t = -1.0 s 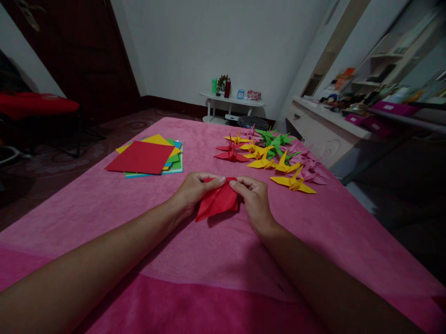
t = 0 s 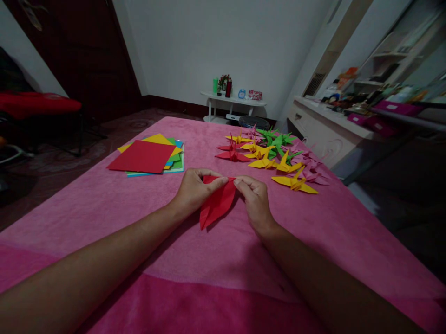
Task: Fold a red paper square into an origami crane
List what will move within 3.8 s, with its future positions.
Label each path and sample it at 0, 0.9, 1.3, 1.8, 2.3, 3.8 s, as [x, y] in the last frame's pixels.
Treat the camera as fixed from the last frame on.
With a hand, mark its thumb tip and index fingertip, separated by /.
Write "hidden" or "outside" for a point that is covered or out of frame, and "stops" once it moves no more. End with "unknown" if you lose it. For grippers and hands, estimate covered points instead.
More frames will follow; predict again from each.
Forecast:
partly folded red origami paper: [217, 200] [227, 200] [227, 202] [224, 206] [224, 205] [220, 201]
left hand: [229, 180]/[226, 183] [229, 187]/[226, 194] [228, 185]/[223, 190] [228, 188]/[223, 195] [228, 187]/[225, 192] [225, 192]/[221, 187]
right hand: [234, 181]/[231, 191] [233, 183]/[236, 192] [229, 188]/[228, 186] [222, 193]/[227, 187] [224, 193]/[227, 187] [228, 191]/[231, 193]

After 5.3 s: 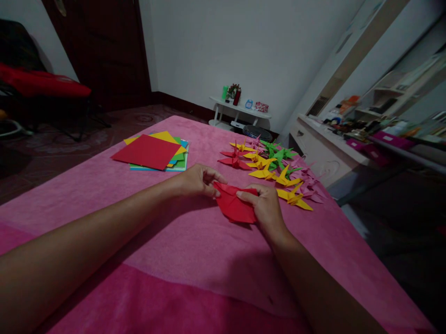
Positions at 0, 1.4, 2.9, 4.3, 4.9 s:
partly folded red origami paper: [236, 203] [234, 204] [236, 219] [229, 210] [229, 209]
left hand: [223, 199]/[226, 187] [219, 185]/[225, 191] [231, 191]/[215, 202] [221, 200]/[215, 202] [223, 202]/[218, 198]
right hand: [238, 193]/[244, 200] [235, 193]/[237, 198] [230, 195]/[233, 202] [226, 202]/[228, 191] [228, 200]/[231, 186]

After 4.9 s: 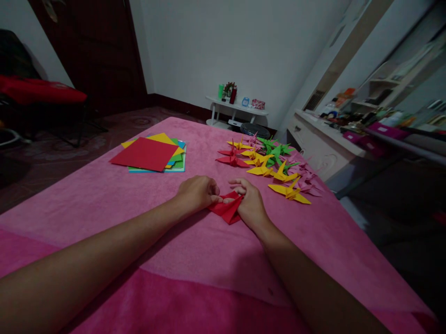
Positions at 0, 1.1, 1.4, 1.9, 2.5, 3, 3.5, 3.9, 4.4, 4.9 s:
partly folded red origami paper: [228, 207] [227, 206] [224, 207] [226, 192] [226, 192] [221, 200] [223, 199] [222, 202] [222, 202] [224, 207]
left hand: [222, 200]/[217, 197] [224, 194]/[219, 197] [223, 195]/[218, 198] [220, 186]/[217, 192] [225, 189]/[218, 194] [230, 184]/[224, 190] [232, 182]/[227, 187] [233, 183]/[230, 188] [233, 182]/[230, 189] [235, 187]/[231, 192]
right hand: [227, 198]/[229, 184] [231, 191]/[231, 193] [229, 192]/[230, 194] [235, 184]/[236, 189] [235, 190]/[236, 188] [229, 191]/[231, 190] [235, 185]/[232, 190] [237, 185]/[236, 190] [239, 183]/[235, 189] [248, 179]/[245, 192]

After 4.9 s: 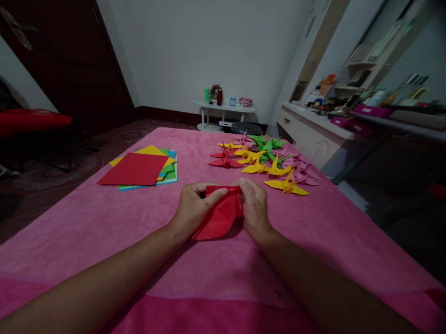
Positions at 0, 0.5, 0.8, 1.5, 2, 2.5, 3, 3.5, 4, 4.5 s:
partly folded red origami paper: [220, 212] [218, 211] [218, 211] [226, 200] [214, 192] [218, 184] [216, 187] [210, 209] [208, 209] [206, 203]
left hand: [228, 190]/[226, 196] [224, 190]/[221, 198] [226, 190]/[222, 198] [222, 197]/[217, 201] [212, 189]/[205, 194] [220, 192]/[216, 186] [215, 189]/[209, 191] [210, 208]/[213, 196] [211, 205]/[212, 195] [214, 197]/[209, 186]
right hand: [241, 180]/[239, 194] [226, 187]/[230, 192] [232, 184]/[232, 192] [241, 180]/[240, 187] [232, 197]/[229, 181] [226, 189]/[233, 176] [233, 184]/[231, 179] [224, 210]/[218, 186] [225, 210]/[215, 209] [220, 209]/[216, 212]

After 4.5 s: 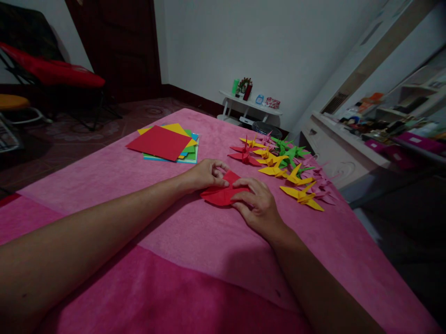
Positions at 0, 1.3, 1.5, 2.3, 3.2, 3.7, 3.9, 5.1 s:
partly folded red origami paper: [222, 191] [239, 183] [238, 195] [234, 203] stops
left hand: [232, 188]/[228, 175] [236, 187]/[232, 173] [228, 189]/[238, 164] [235, 193]/[238, 192] [236, 192]/[236, 194] [237, 190]/[238, 190] [237, 190]/[237, 191] [235, 192]/[235, 194]
right hand: [235, 200]/[231, 202] [249, 186]/[247, 184] [250, 193]/[248, 195] [245, 194]/[239, 191] [245, 195]/[238, 193] [245, 191]/[241, 189] [245, 192]/[240, 191] [250, 197]/[240, 199]

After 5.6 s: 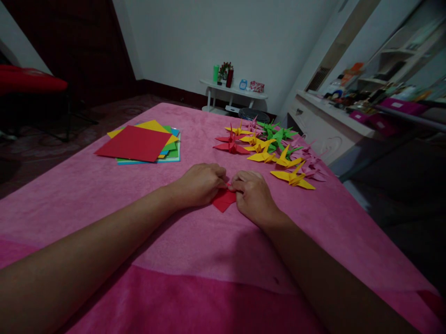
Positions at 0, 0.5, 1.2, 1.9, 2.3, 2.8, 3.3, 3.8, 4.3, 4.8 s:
partly folded red origami paper: [224, 198] [227, 197] [224, 179] [219, 172] [221, 177] [218, 178] [218, 184] [217, 186] [214, 186] [212, 190]
left hand: [222, 188]/[226, 190] [218, 194]/[217, 196] [216, 158]/[217, 149] [225, 171]/[218, 166] [228, 175]/[223, 171] [223, 166]/[222, 173] [224, 168]/[223, 174] [226, 170]/[224, 176] [223, 168]/[220, 175] [219, 165]/[212, 177]
right hand: [239, 190]/[229, 193] [236, 183]/[236, 193] [232, 178]/[237, 180] [228, 170]/[232, 177] [226, 171]/[225, 174] [228, 170]/[225, 176] [226, 173]/[225, 181] [228, 171]/[229, 183] [223, 176]/[227, 186] [220, 179]/[228, 190]

